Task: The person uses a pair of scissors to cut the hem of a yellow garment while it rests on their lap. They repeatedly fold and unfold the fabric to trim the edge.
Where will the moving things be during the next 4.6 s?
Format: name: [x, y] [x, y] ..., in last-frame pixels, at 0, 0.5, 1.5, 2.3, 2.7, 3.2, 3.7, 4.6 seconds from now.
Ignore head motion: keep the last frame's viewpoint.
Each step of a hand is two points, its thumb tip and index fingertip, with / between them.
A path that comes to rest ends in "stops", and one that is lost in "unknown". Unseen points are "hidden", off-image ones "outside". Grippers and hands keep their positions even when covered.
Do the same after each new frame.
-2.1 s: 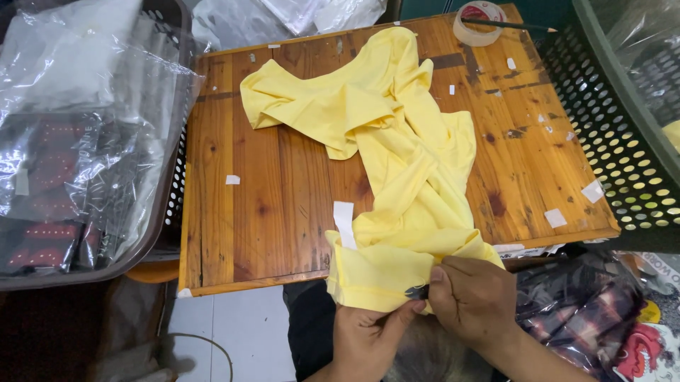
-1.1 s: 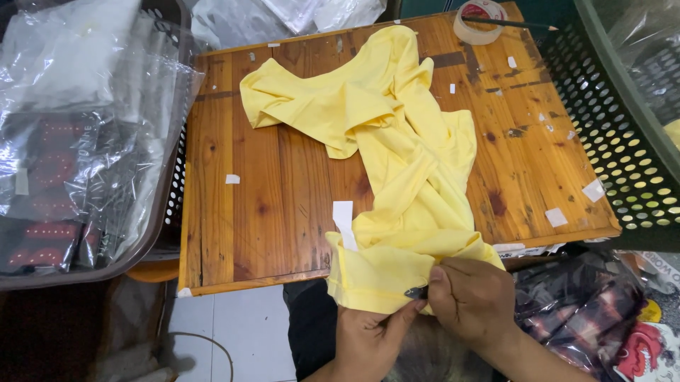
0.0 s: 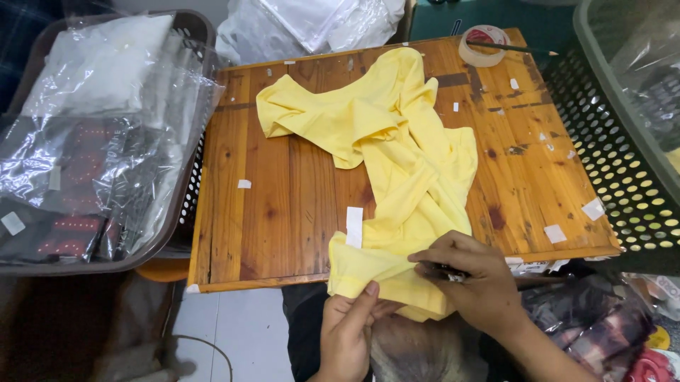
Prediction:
yellow T-shirt: [407, 186] [406, 185] [399, 186] [403, 183] [399, 194] [398, 195] [392, 168] [369, 186]
black thread snips: [444, 273] [439, 280] hidden [462, 286] [475, 285] [491, 285] [527, 176] [362, 356]
left hand: [375, 285]/[394, 272] [363, 287]/[390, 276] [300, 287]/[337, 255] [269, 280]/[294, 261] [245, 308]/[258, 267] [290, 307]/[288, 272] [319, 140]/[335, 146] [355, 334]/[274, 268]
right hand: [415, 273]/[410, 260] [422, 274]/[405, 257] [662, 255]/[666, 277] [481, 270]/[459, 253] [455, 336]/[428, 306] [483, 270]/[484, 252] [501, 167]/[500, 175] [361, 341]/[349, 314]

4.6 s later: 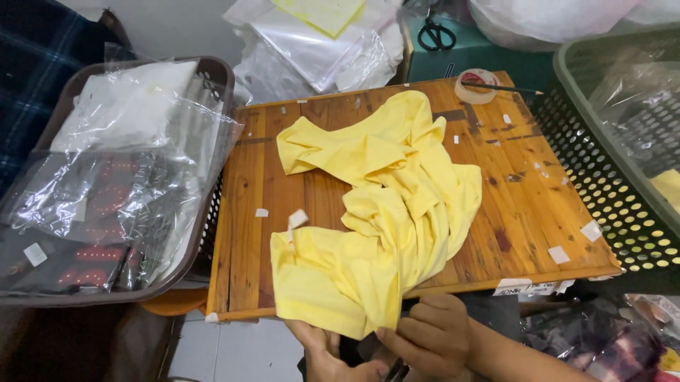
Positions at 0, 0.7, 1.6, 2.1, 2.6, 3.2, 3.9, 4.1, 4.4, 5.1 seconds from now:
yellow T-shirt: [391, 210] [385, 207] [375, 232] [384, 230] [383, 229] [376, 226] [375, 222] [380, 217] [413, 221] [419, 216]
black thread snips: [397, 370] [449, 275] [443, 337] [504, 295] [503, 281] [435, 353] [419, 236] [455, 218] [595, 267] [559, 259]
left hand: [384, 353]/[299, 292] [355, 329]/[275, 286] [350, 332]/[332, 303] [290, 319]/[301, 299] [284, 322]/[283, 339] [400, 313]/[392, 305] [379, 304]/[383, 301] [382, 298]/[385, 294] [396, 304]/[387, 282] [317, 275]/[334, 244]
right hand: [396, 355]/[381, 331] [430, 264]/[429, 245] [423, 320]/[432, 310] [489, 270]/[494, 281] [487, 264]/[490, 270] [422, 322]/[423, 321] [393, 250]/[421, 254] [424, 224]/[446, 240] [545, 252]/[557, 267] [529, 263]/[543, 265]

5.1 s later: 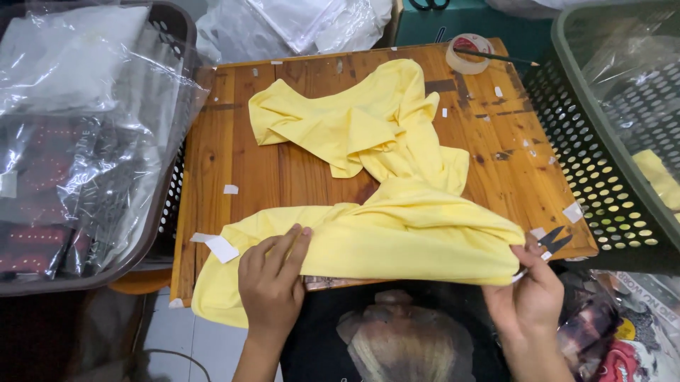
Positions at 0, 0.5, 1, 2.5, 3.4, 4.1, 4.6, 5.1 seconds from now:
yellow T-shirt: [402, 199] [397, 204] [399, 206] [389, 209] stops
black thread snips: [545, 247] [533, 264] [551, 270] [548, 267] [531, 277] [529, 278] [525, 277] [518, 257]
left hand: [287, 263]/[306, 231] [394, 303]/[406, 285] [352, 292]/[363, 257] [268, 283]/[356, 259] [251, 310]/[316, 240] [291, 289]/[351, 249] [416, 315]/[409, 271] [382, 302]/[379, 261]
right hand: [514, 250]/[528, 253] [507, 269]/[517, 266] [524, 279]/[538, 274] [510, 267]/[532, 274] [490, 284]/[511, 296] [485, 282]/[484, 262] [486, 283]/[481, 256] [479, 269]/[470, 236]

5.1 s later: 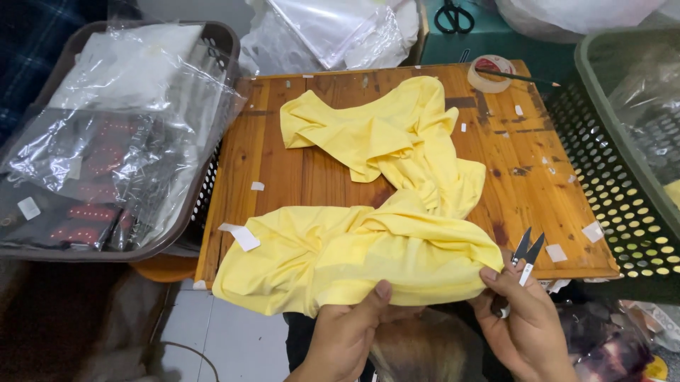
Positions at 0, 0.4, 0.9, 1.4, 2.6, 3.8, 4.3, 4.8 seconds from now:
yellow T-shirt: [402, 207] [408, 212] [429, 205] [430, 207] [422, 208] [418, 207] stops
black thread snips: [524, 261] [560, 279] [479, 299] [472, 298] [469, 300] [466, 301] stops
left hand: [387, 285]/[388, 253] [421, 299]/[413, 261] [440, 304]/[430, 278] [445, 309]/[421, 274] [451, 311]/[426, 270] [449, 312]/[423, 270] stops
right hand: [484, 270]/[478, 240] [616, 286]/[543, 293] [505, 273]/[514, 306] [500, 272]/[509, 305] [495, 274]/[509, 311] [488, 272]/[502, 308] stops

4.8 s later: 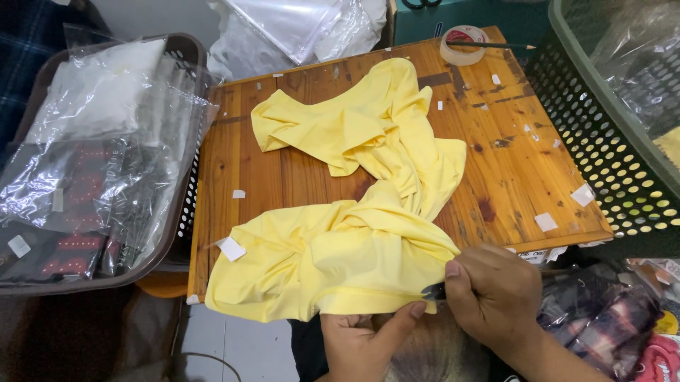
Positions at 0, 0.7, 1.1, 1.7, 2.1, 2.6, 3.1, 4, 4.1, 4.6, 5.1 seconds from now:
left hand: [422, 304]/[393, 266] [425, 305]/[394, 266] [424, 303]/[395, 269] [423, 302]/[395, 268] [423, 302]/[396, 269] [426, 301]/[393, 267] [425, 303]/[398, 275] stops
right hand: [456, 261]/[473, 291] [456, 260]/[472, 294] [453, 261]/[468, 292] [451, 261]/[468, 292] [451, 263]/[466, 292] [451, 261]/[465, 294] stops

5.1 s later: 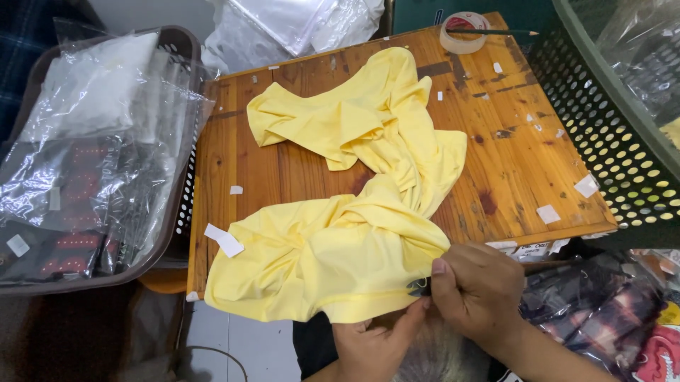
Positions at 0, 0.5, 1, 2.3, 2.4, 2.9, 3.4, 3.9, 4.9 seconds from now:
left hand: [426, 299]/[397, 270] [424, 297]/[398, 268] [417, 299]/[400, 259] [413, 289]/[409, 276] [413, 290]/[410, 278] [416, 290]/[411, 275] [418, 291]/[407, 272] [418, 290]/[408, 274] [419, 290]/[408, 265]

